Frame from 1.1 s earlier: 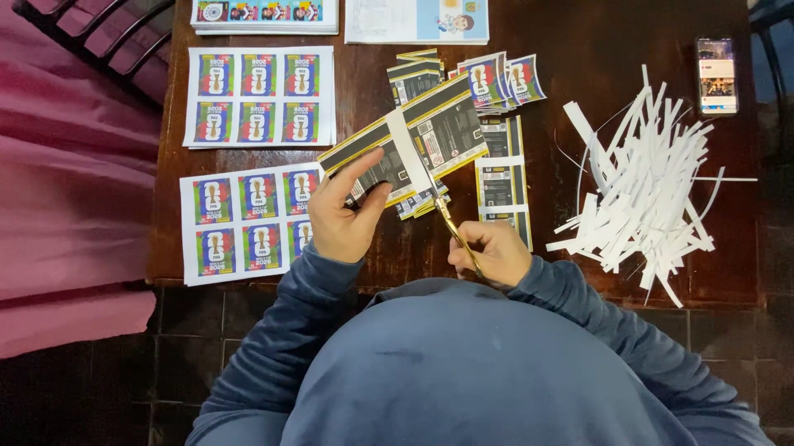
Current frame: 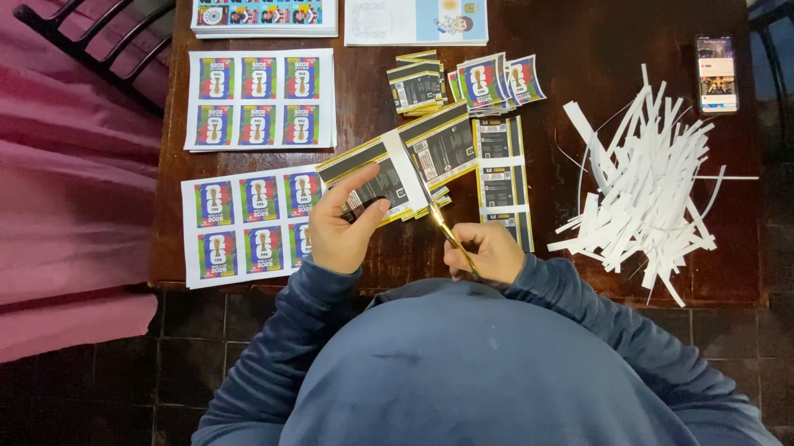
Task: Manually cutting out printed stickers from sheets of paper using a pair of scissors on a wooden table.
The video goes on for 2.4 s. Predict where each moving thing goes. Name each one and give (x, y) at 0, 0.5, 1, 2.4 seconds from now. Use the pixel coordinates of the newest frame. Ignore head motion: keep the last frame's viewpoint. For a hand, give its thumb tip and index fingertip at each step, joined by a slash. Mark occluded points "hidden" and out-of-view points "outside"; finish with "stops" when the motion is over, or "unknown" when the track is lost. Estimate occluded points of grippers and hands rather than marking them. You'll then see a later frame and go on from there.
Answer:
gold-handled scissors: (442, 223) (442, 229) (427, 233) (453, 227)
black and yellow sticker strip with white margin: (375, 180) (383, 188) (372, 210) (387, 155)
left hand: (385, 204)/(374, 167) (392, 210)/(383, 178) (378, 224)/(370, 203) (405, 184)/(389, 139)
right hand: (445, 258)/(454, 261) (439, 249)/(446, 258) (422, 241)/(429, 254) (464, 261)/(458, 261)

